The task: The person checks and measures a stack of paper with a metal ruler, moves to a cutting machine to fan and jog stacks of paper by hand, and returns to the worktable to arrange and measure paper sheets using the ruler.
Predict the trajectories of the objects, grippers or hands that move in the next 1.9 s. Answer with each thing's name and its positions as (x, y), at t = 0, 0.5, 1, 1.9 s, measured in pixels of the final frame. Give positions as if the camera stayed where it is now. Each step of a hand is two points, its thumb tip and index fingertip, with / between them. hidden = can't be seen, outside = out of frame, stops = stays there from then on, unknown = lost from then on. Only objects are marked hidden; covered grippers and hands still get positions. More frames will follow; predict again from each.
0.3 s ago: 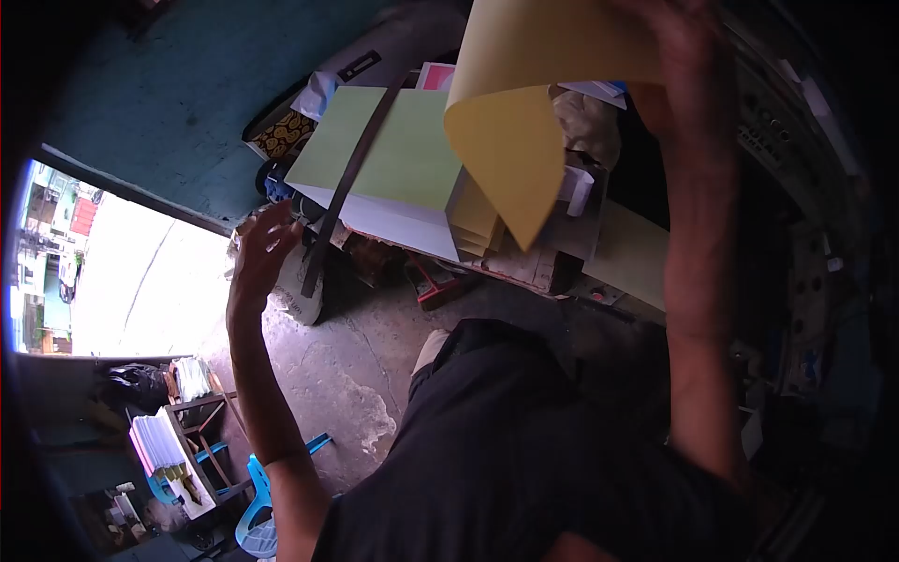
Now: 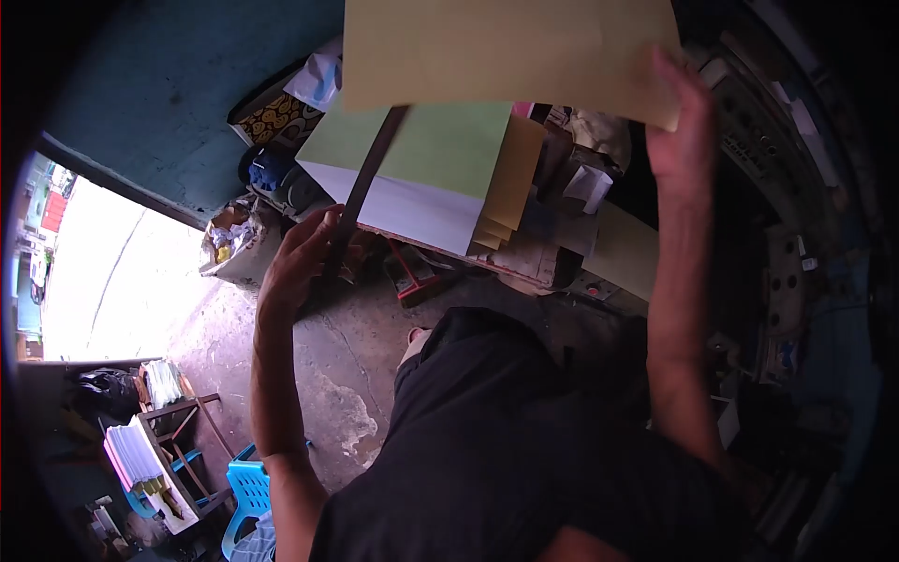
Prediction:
yellow paper sheet: (508, 51) (486, 137) (453, 132) (458, 135)
long metal ruler: (369, 166) (371, 141) (382, 138) (398, 159)
left hand: (329, 214)/(345, 210) (343, 199)/(364, 201) (348, 201)/(373, 205) (350, 224)/(380, 225)
right hand: (663, 55)/(653, 41) (573, 168)/(565, 165) (529, 158)/(522, 158) (541, 170)/(534, 181)

